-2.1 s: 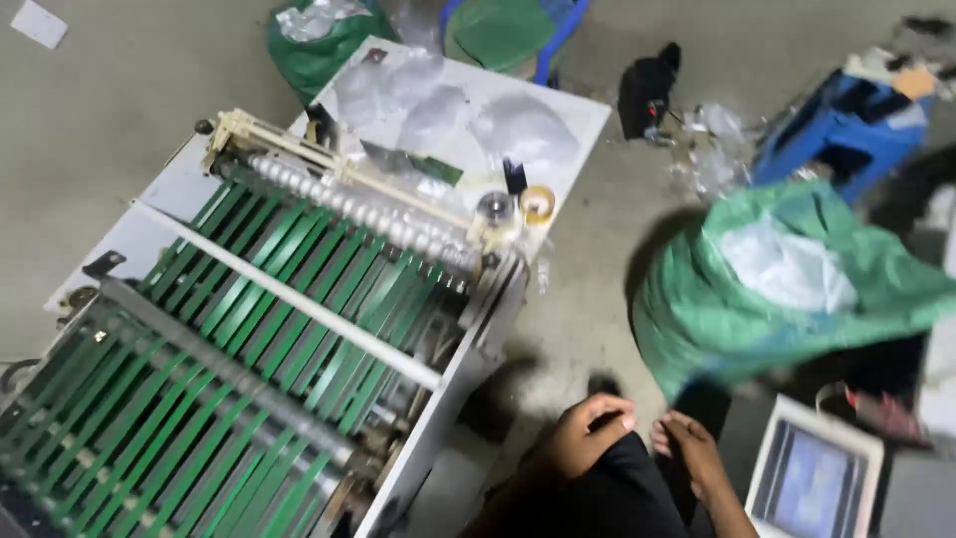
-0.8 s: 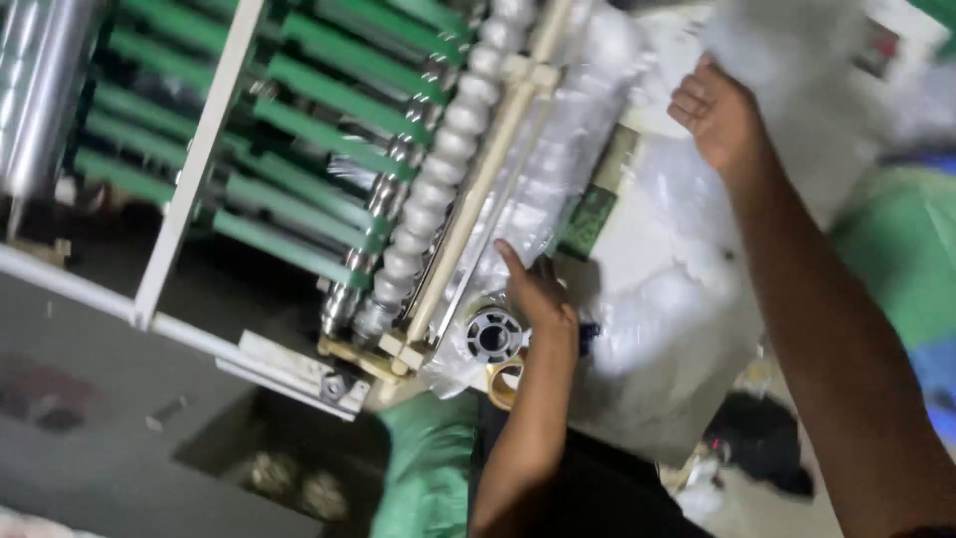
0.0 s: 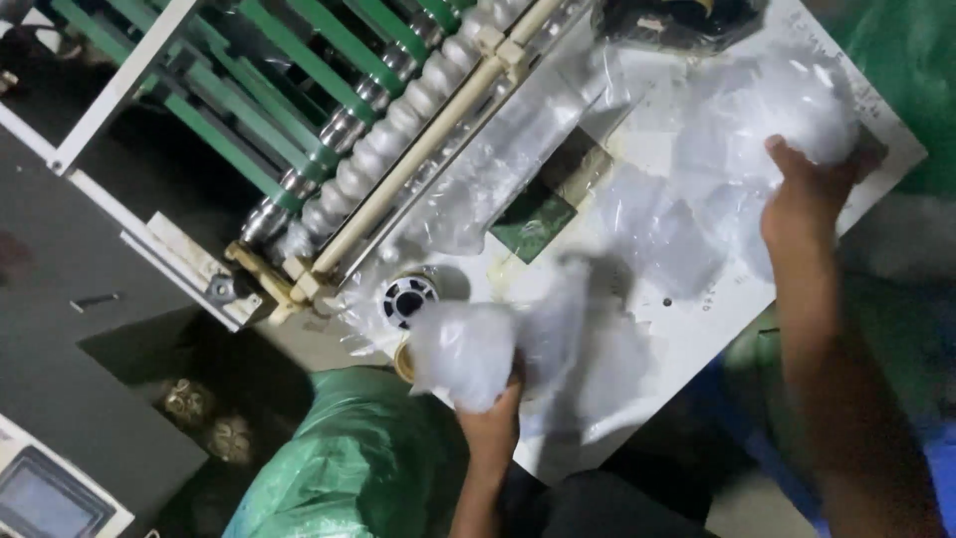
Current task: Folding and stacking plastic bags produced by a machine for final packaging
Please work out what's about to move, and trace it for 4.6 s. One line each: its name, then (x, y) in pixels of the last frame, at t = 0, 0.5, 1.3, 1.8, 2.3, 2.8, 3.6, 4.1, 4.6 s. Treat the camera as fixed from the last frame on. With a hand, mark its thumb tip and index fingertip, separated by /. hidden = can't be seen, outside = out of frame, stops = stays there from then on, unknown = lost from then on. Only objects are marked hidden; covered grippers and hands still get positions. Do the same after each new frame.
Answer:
stack of clear plastic bags: (792, 112) (766, 264) (761, 505) (726, 410) (788, 353) (809, 262) (861, 261) (821, 259) (831, 248)
stack of clear plastic bags: (471, 351) (526, 276) (543, 280) stops
left hand: (519, 369)/(511, 364) (523, 271)/(466, 256) (806, 537)/(732, 506) (734, 433)/(668, 410) (811, 361)/(811, 373) outside (645, 369)/(648, 373) (684, 351)/(666, 356) (685, 340)/(690, 351)
right hand: (770, 143)/(864, 132) (780, 288)/(815, 202) (789, 486)/(752, 476) (750, 414)/(745, 348) (814, 386)/(766, 355) (818, 279)/(800, 258) (858, 280)/(858, 259) (823, 279)/(821, 261) (839, 270)/(847, 252)

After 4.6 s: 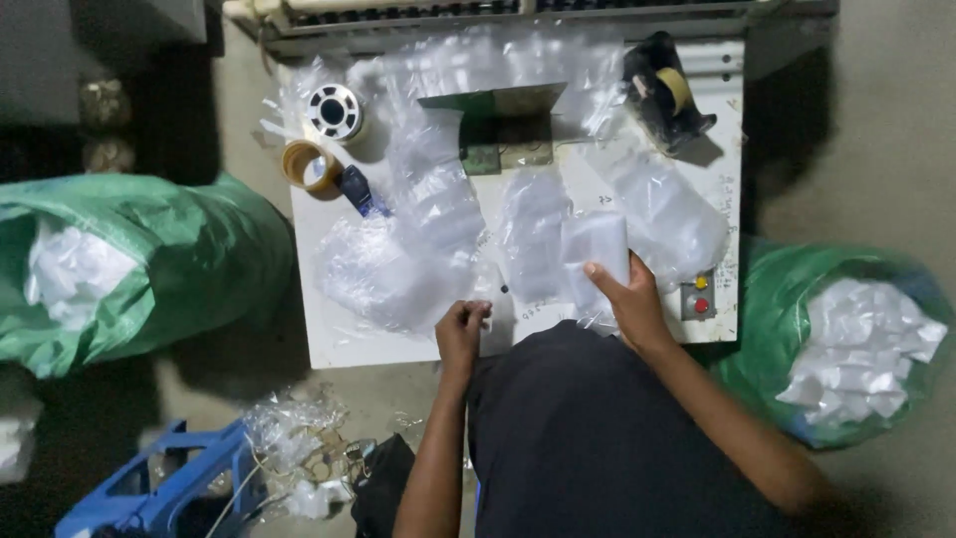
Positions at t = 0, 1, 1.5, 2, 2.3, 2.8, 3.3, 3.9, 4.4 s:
stack of clear plastic bags: (596, 265) (547, 276) (547, 275) (548, 272) (572, 285) (623, 252) (564, 207) stops
stack of clear plastic bags: (533, 229) (533, 229) (533, 229) (533, 229) (533, 229) (540, 224) (568, 287) (573, 334) (533, 291)
left hand: (485, 303)/(482, 314) (487, 250)/(505, 269) (569, 275)/(562, 273) (622, 274)/(616, 269) (621, 275)/(617, 274) (539, 228)/(507, 225) (539, 309)/(535, 299) (575, 348)/(548, 313) (527, 275)/(525, 284)
right hand: (582, 265)/(598, 264) (558, 273)/(559, 256) (567, 280)/(566, 259) (580, 287)/(572, 289) (604, 295)/(597, 291) (660, 238)/(655, 241) (590, 305)/(590, 237) (584, 319)/(583, 326) (536, 301)/(536, 283)

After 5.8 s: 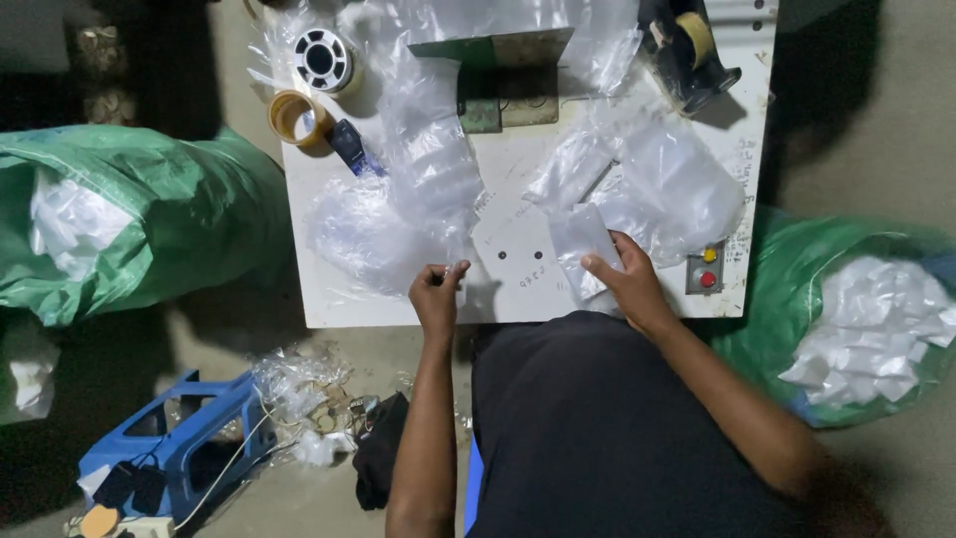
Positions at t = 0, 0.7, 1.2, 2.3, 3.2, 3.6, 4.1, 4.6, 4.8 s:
stack of clear plastic bags: (584, 251) (555, 242) (571, 240) (538, 232) (565, 140) (556, 154) (544, 172) stops
stack of clear plastic bags: (429, 142) (429, 142) (429, 142) (429, 142) (445, 141) (526, 195) (570, 312) (551, 297) (516, 222)
left hand: (464, 262)/(454, 274) (516, 233)/(522, 249) (507, 228)/(519, 241) (597, 247)/(591, 241) (442, 126)/(415, 132) (507, 226)/(501, 197) (528, 278)/(524, 323) (504, 275)/(489, 261) (481, 260)/(477, 253)
right hand: (583, 256)/(591, 237) (561, 249)/(566, 236) (564, 251)/(571, 234) (561, 250)/(550, 249) (594, 121)/(593, 100) (544, 230)/(545, 185) (573, 294)/(556, 298) (531, 285)/(554, 273) (525, 230)/(536, 215)

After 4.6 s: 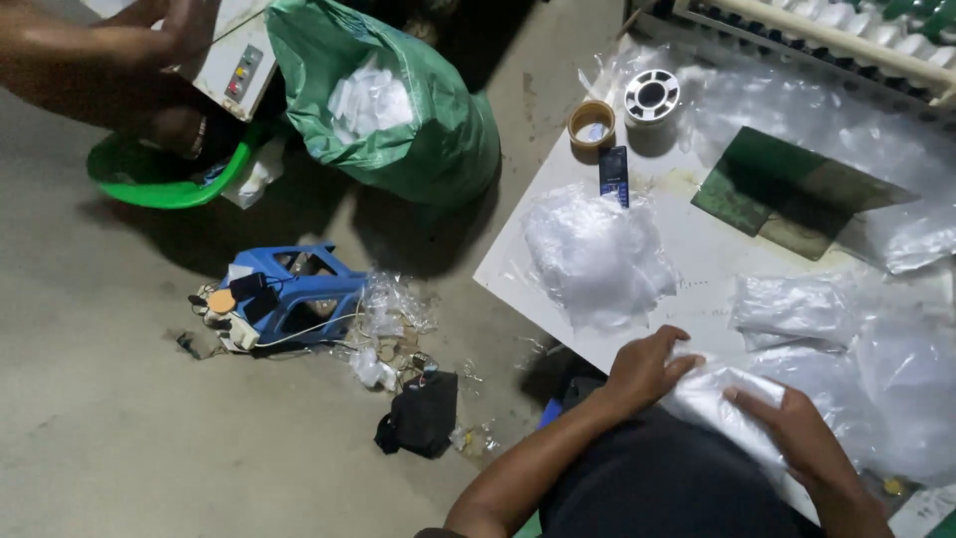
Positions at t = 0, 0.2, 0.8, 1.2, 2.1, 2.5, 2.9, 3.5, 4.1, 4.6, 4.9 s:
stack of clear plastic bags: (727, 407) (753, 326) (728, 367) (768, 380) (773, 386) (772, 389) (763, 388) (749, 380) (723, 350) (706, 371) (711, 375)
left hand: (698, 359)/(684, 337) (708, 336)/(672, 323) (692, 339)/(694, 345) (610, 303)/(604, 308) (611, 314)/(602, 314) (616, 304)/(594, 291) (612, 294)/(606, 298) (601, 284)/(602, 289) (690, 309)/(690, 330) (715, 363)/(698, 365) (704, 345)/(696, 347)
right hand: (725, 384)/(740, 389) (763, 338)/(777, 332) (713, 369)/(717, 362) (764, 378)/(771, 373) (764, 374)/(773, 371) (762, 376)/(771, 374) (756, 374)/(762, 375) (749, 366)/(750, 355) (719, 353)/(730, 346) (713, 359)/(722, 350) (705, 349)/(728, 346)

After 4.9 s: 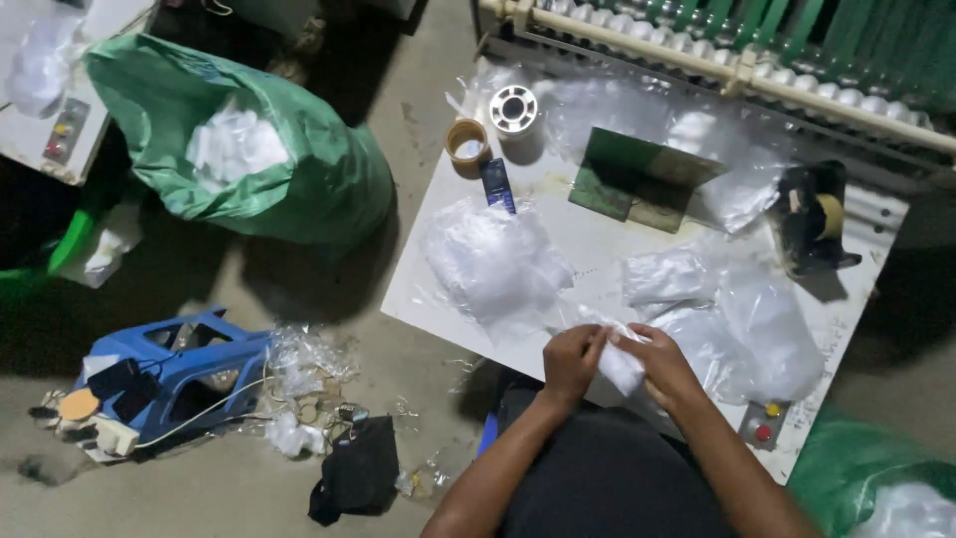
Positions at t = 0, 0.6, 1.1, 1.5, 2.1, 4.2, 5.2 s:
stack of clear plastic bags: (620, 356) (633, 369) (595, 336) (583, 330) (678, 274) (595, 205) (595, 205)
stack of clear plastic bags: hidden hidden hidden hidden hidden (665, 350) (591, 340)
left hand: (608, 329)/(602, 333) (629, 340)/(630, 333) (590, 369)/(590, 327) (590, 367)/(591, 332) (634, 297)/(609, 288) (624, 378)/(625, 321) (600, 321)/(588, 335)
right hand: (610, 333)/(629, 326) (623, 355)/(620, 345) (591, 355)/(609, 339) (597, 341)/(609, 334) (694, 278)/(721, 270) unknown

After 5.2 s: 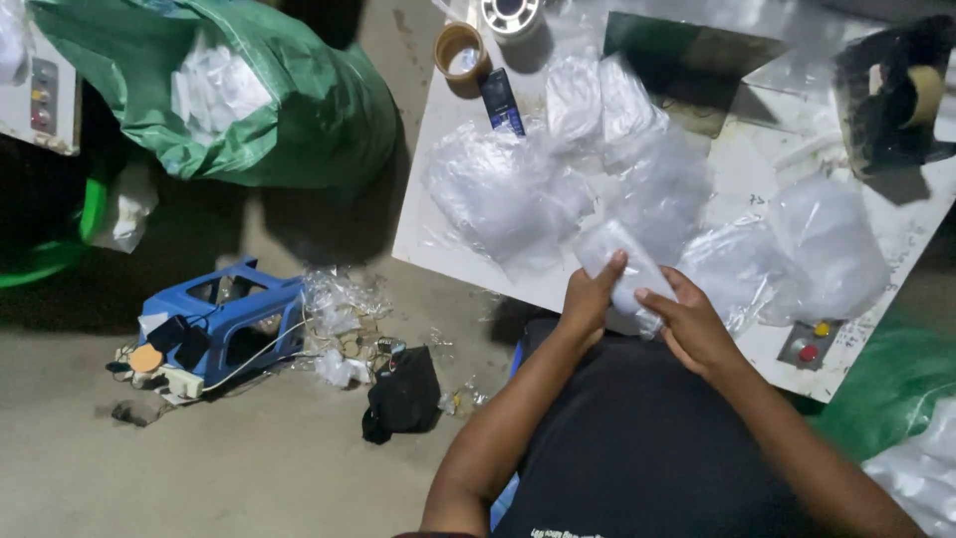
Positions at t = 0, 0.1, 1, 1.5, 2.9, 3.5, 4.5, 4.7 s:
stack of clear plastic bags: (624, 272) (624, 280) (684, 279) (685, 277) (641, 265) (671, 266) (597, 106) (597, 106)
stack of clear plastic bags: (660, 194) (660, 194) (660, 194) (660, 194) (660, 194) (660, 194) (669, 187) (682, 193)
left hand: (635, 251)/(621, 265) (631, 256)/(621, 269) (558, 260)/(541, 252) (555, 246)/(549, 257) (613, 219)/(619, 246) (685, 247)/(681, 245) (662, 199)/(621, 184) (691, 211)/(650, 212)
right hand: (636, 287)/(641, 264) (634, 289)/(638, 269) (668, 284)/(679, 264) (663, 283)/(681, 276) (638, 279)/(638, 261) (674, 280)/(659, 269) (685, 200)/(714, 196) (690, 204)/(731, 185)

